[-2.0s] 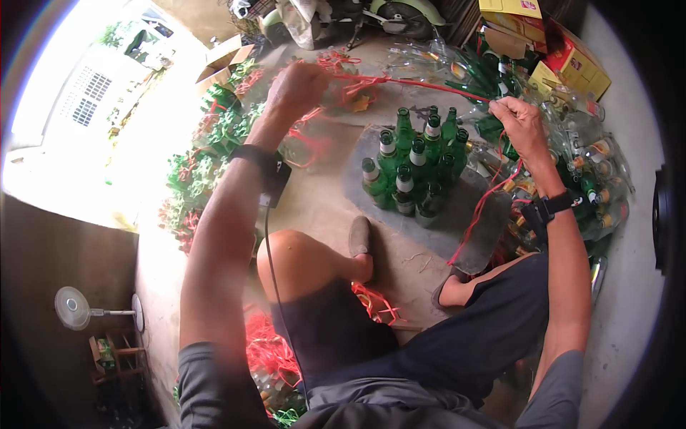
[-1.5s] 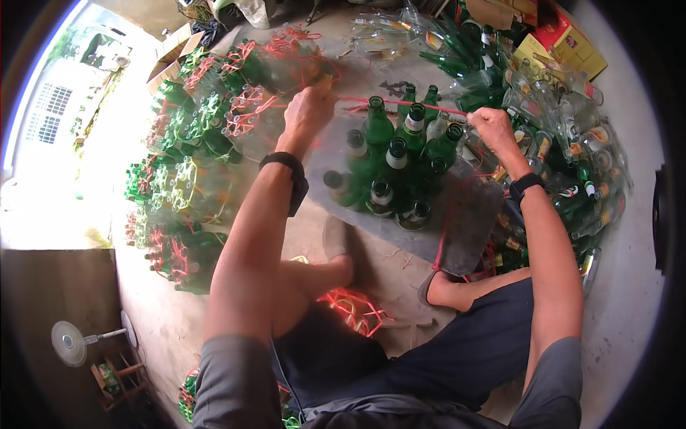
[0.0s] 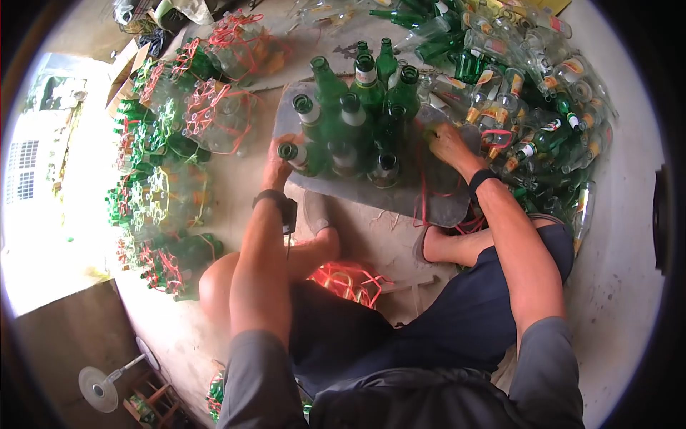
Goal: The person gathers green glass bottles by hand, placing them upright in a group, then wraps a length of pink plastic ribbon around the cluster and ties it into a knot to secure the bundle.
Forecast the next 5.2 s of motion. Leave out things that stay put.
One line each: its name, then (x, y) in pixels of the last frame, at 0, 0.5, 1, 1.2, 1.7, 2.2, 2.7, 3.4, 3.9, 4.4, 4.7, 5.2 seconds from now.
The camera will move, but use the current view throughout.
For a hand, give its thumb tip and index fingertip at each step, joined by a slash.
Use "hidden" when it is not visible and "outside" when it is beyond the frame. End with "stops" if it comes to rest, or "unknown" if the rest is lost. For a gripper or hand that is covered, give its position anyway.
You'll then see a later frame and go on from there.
pink plastic ribbon: (424, 182) (423, 188) (414, 202) (418, 207) (429, 141) (442, 143) (428, 158) (427, 153) (428, 154) (423, 154) (417, 155) (407, 170)
left hand: (303, 140)/(301, 141) (296, 162)/(300, 172) (306, 172)/(310, 185) (306, 174)/(311, 188) (308, 181)/(316, 187) (306, 179)/(315, 186) (311, 185)/(318, 192) (311, 181)/(319, 189) (308, 179)/(318, 185) (306, 188)/(314, 198) (313, 190)/(320, 195) (336, 203)/(341, 209)
right hand: (428, 132)/(425, 132) (423, 147)/(424, 146) (419, 165)/(423, 163) (419, 165)/(424, 165) (443, 167)/(455, 170) (467, 173)/(475, 170) (444, 204)/(442, 198) (439, 196)/(438, 194) (445, 202)/(445, 196) (435, 196)/(435, 194) (419, 191)/(419, 188) (398, 201)/(395, 207)

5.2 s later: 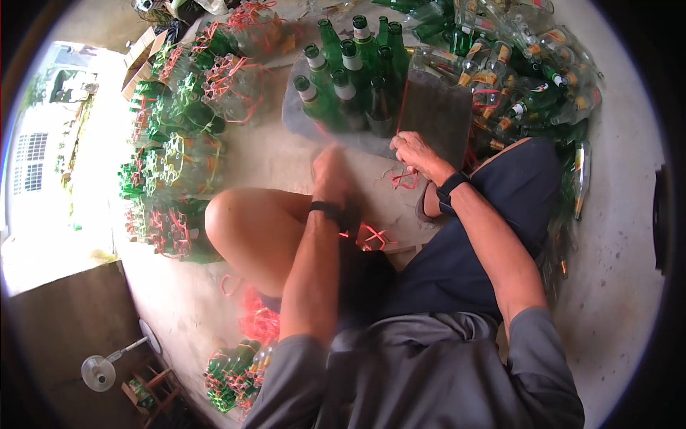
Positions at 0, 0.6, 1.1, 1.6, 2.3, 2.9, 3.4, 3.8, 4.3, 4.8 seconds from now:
pink plastic ribbon: (402, 113) (397, 120) (343, 140) (341, 141) (335, 135) (358, 150) (374, 159) (382, 159) (397, 138) (387, 144)
left hand: (340, 143)/(344, 149) (352, 150)/(353, 157) (363, 148)/(369, 155) (365, 151)/(376, 160) (337, 134)/(346, 135) (340, 136)/(347, 136) (349, 141)/(354, 143) (355, 141)/(362, 144) (361, 140)/(364, 145) (372, 146)/(371, 150)
right hand: (395, 138)/(394, 147) (392, 145)/(395, 153) (368, 144)/(375, 155) (360, 151)/(363, 156) (363, 153)/(368, 156) (368, 149)/(372, 152) (388, 143)/(396, 138) (397, 136)/(403, 137) (394, 160)/(400, 162) (374, 188)/(378, 190)

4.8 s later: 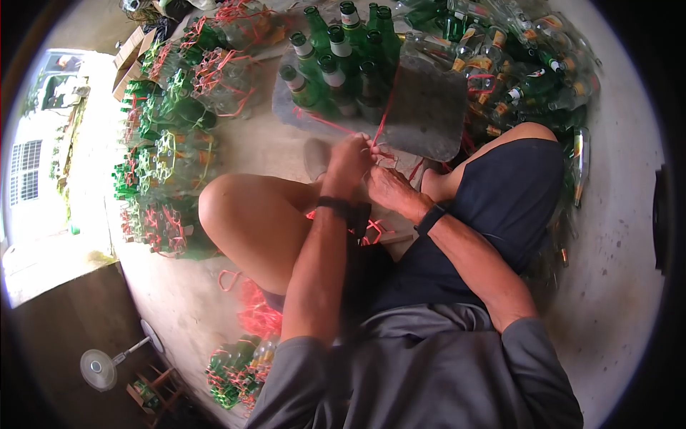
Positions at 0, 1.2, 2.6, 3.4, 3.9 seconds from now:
pink plastic ribbon: (379, 131) (378, 124) (383, 122) (373, 117) (380, 116)
left hand: (364, 134)/(363, 137) (367, 132)/(370, 129) (379, 123)/(379, 119) (384, 118)/(384, 125) (385, 129)/(386, 125)
right hand: (368, 176)/(372, 178) (386, 133)/(388, 140) (406, 130)/(407, 136) (392, 102)/(393, 109) (414, 88)/(403, 94)

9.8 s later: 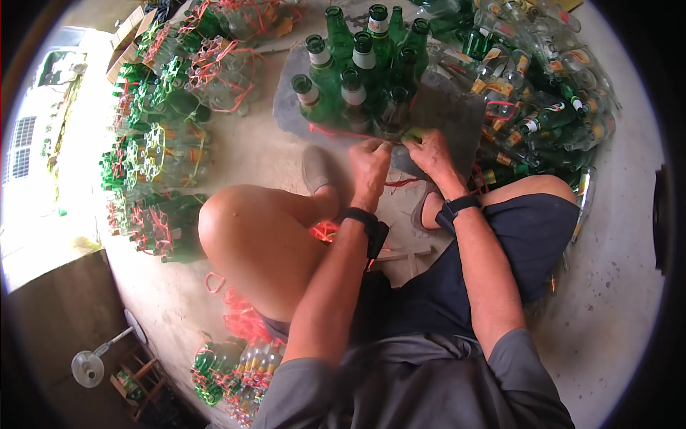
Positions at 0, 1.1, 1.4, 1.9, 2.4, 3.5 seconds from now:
left hand: (389, 139)/(388, 142) (395, 143)/(397, 149) (396, 147)/(397, 155) (397, 148)/(394, 159) (398, 149)/(396, 159) (387, 145)/(391, 154)
right hand: (406, 136)/(406, 135) (407, 157)/(408, 160) (414, 168)/(415, 170) (423, 142)/(423, 137) (395, 142)/(394, 145) (394, 141)/(394, 147)

